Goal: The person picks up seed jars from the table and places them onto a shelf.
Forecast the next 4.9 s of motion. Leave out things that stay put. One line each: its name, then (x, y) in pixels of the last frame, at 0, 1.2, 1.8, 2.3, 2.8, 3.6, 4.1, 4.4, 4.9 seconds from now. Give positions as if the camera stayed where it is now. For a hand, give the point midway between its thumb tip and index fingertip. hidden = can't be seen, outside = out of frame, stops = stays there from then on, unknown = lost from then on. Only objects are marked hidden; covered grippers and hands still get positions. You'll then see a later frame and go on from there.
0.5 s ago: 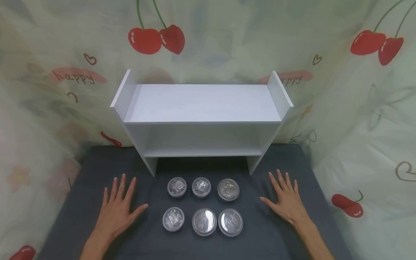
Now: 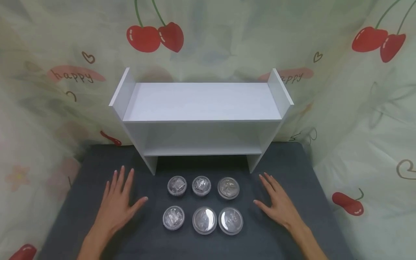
large clear lidded seed jar: (231, 221) (231, 221) (231, 221) (231, 221) (231, 221) (232, 219) (235, 208) (234, 204) (229, 190)
left hand: (142, 182) (124, 143) (119, 120) (120, 108) (120, 95) (122, 93) stops
right hand: (256, 186) (239, 197) (232, 206) (230, 210) (227, 214) (229, 215) (231, 204) (230, 200) (225, 187)

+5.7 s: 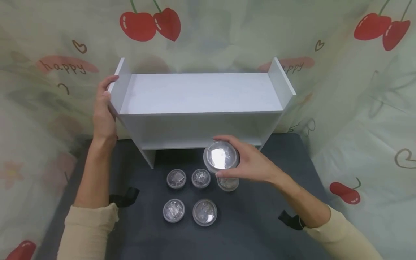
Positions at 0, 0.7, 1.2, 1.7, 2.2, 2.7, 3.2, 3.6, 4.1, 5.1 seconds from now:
large clear lidded seed jar: (220, 158) (206, 124) (193, 96) (172, 83) (159, 82) (150, 84) stops
right hand: (215, 156) (200, 121) (187, 92) (169, 78) (156, 74) (148, 78) (147, 78) (150, 77) (160, 86) (189, 123)

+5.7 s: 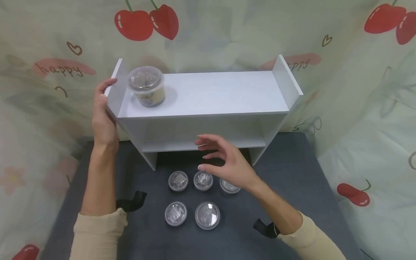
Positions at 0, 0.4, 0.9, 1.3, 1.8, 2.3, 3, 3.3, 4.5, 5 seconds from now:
right hand: (200, 152) (205, 164) (207, 177) (209, 187) (207, 193) (208, 199) (209, 204) (208, 209) stops

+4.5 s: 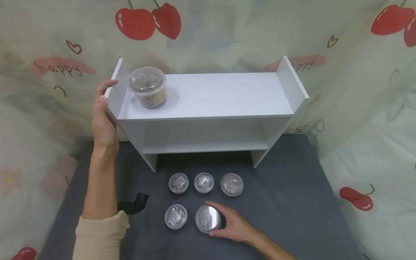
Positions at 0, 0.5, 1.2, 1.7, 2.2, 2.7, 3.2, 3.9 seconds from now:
large clear lidded seed jar: (208, 219) (207, 217) (209, 209) (210, 203) (211, 191) (213, 183) (215, 171) (216, 149)
right hand: (208, 214) (208, 212) (210, 204) (210, 197) (213, 187) (215, 179) (218, 166) (221, 147)

